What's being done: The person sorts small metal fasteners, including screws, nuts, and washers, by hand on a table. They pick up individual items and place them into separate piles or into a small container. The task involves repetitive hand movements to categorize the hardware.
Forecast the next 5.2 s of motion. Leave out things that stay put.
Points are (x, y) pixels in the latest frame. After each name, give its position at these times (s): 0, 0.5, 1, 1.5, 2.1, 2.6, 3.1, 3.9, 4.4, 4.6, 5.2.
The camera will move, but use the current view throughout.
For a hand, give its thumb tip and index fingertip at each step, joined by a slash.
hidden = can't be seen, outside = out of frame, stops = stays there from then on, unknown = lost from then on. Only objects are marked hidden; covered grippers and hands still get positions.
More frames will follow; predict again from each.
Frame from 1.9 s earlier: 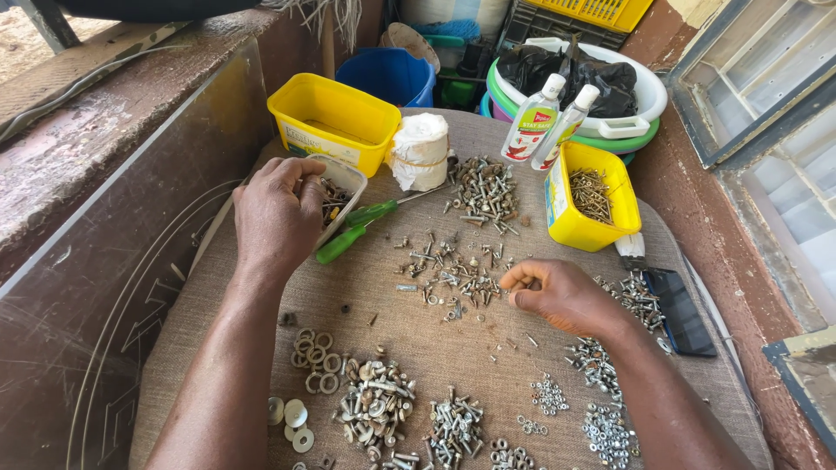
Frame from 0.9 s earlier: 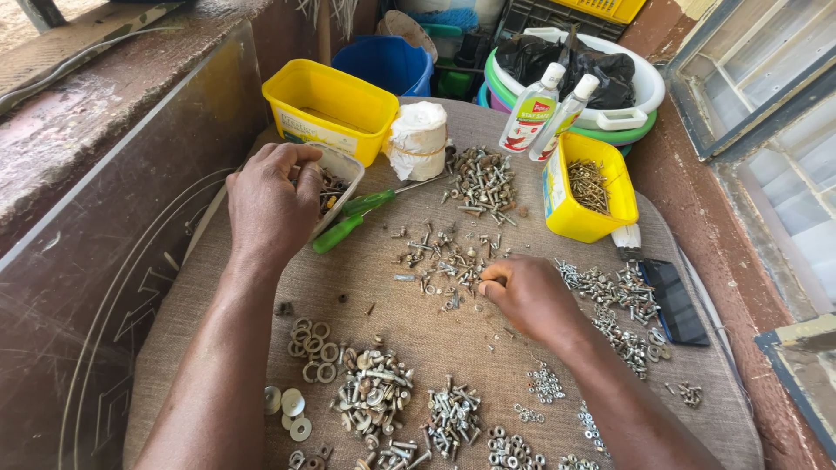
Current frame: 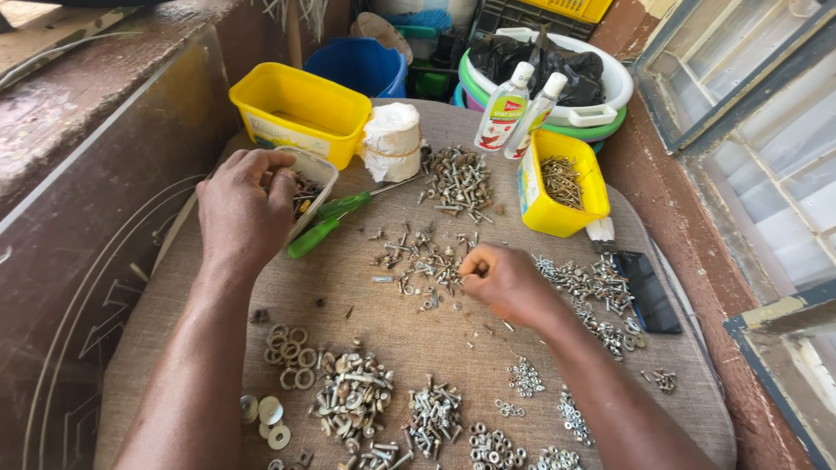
right hand: (473, 282)/(465, 280) (478, 283)/(470, 278) (464, 276)/(458, 289) (489, 287)/(474, 283) (475, 286)/(465, 284) (604, 330)/(596, 331) (605, 338)/(600, 332) (458, 272)/(450, 274) (468, 276)/(458, 275) (462, 277)/(452, 275) (456, 277)/(446, 275)

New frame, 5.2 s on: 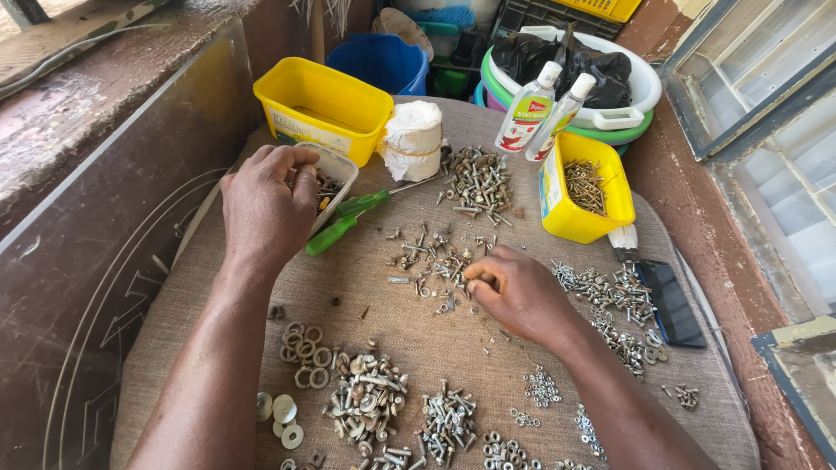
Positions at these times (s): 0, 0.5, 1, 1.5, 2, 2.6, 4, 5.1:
small bunch of metal screws: hidden (512, 268) (540, 274) (533, 267) (526, 260) (500, 357) (497, 374) hidden
right hand: (480, 281)/(470, 278) (495, 270)/(490, 268) (518, 282)/(517, 280) (497, 270)/(489, 267) (511, 274)/(503, 267) (477, 376)/(473, 377) (470, 389)/(454, 377) (483, 282)/(481, 283)

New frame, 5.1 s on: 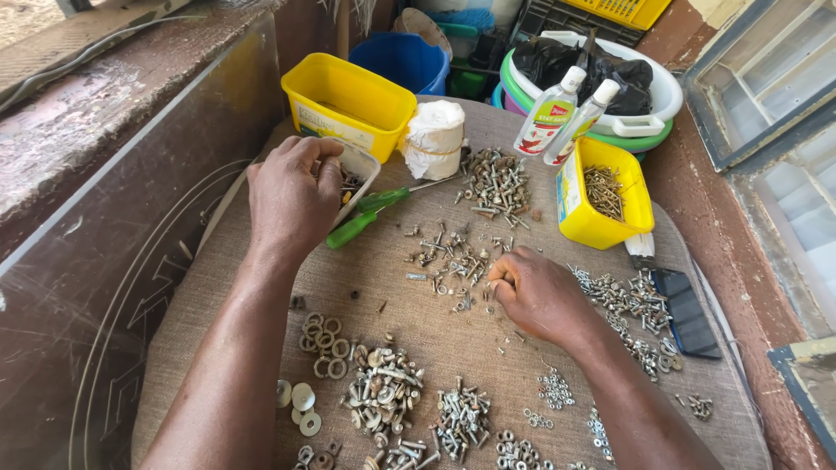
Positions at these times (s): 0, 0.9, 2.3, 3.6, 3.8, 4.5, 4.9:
right hand: (497, 283)/(495, 283) (533, 254)/(524, 252) (544, 264)/(535, 259) (533, 292)/(527, 282) (531, 291)/(527, 281) (535, 288)/(529, 279) (501, 219)/(482, 212)

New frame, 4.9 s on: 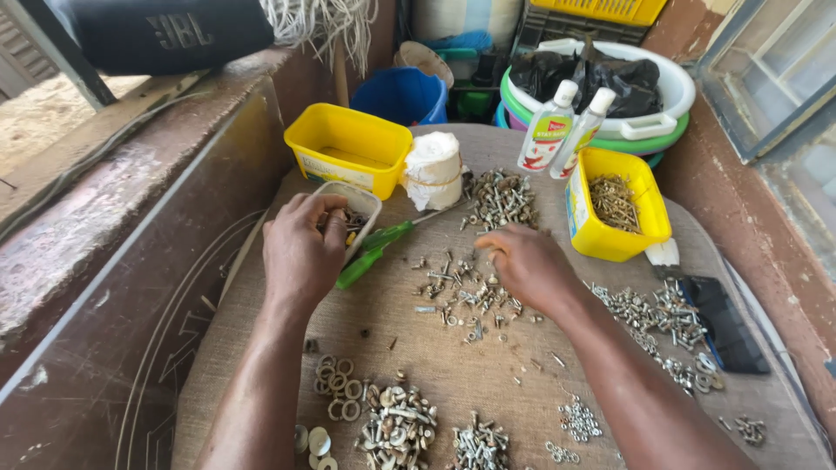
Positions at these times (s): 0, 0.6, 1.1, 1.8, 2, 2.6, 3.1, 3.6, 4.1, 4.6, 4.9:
right hand: (498, 253)/(481, 245) (483, 259)/(474, 249) (457, 244)/(455, 241) (486, 408)/(475, 399) (486, 444)/(470, 428) (561, 294)/(549, 288) (549, 307)/(537, 310) (528, 301)/(519, 303) (481, 290)/(474, 289) (502, 282)/(491, 281) (490, 300)/(479, 301)

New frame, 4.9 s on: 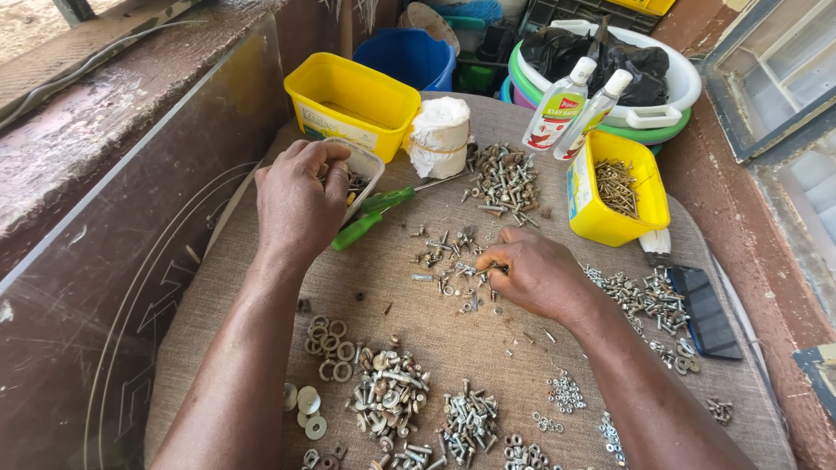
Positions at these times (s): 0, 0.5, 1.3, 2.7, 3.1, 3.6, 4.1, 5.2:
right hand: (491, 268)/(479, 269) (490, 392)/(494, 394) (487, 411)/(472, 395) (528, 270)/(510, 258) (517, 275)/(502, 265) (546, 270)/(535, 260) (528, 262)/(515, 249) (633, 336)/(618, 330)

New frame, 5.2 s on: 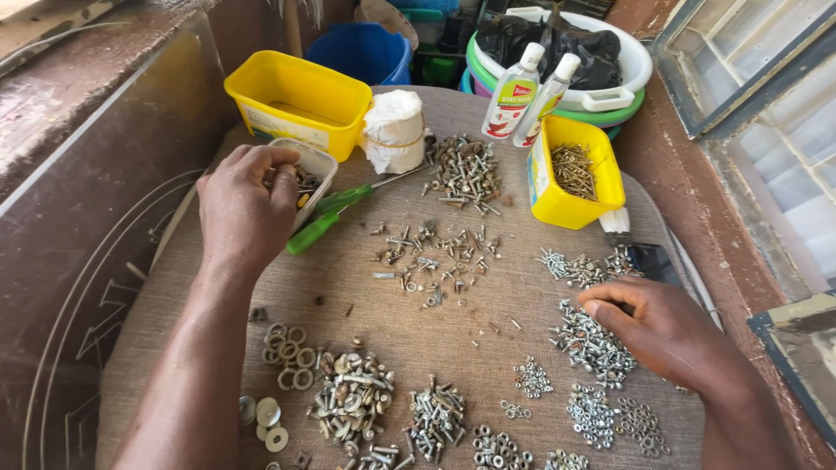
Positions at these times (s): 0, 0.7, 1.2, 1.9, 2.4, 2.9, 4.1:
right hand: (588, 306)/(576, 302) (489, 259)/(480, 257) (517, 280)/(503, 283) (522, 312)/(521, 323) (527, 314)/(534, 334) (563, 331)/(567, 341) (476, 272)/(467, 267)

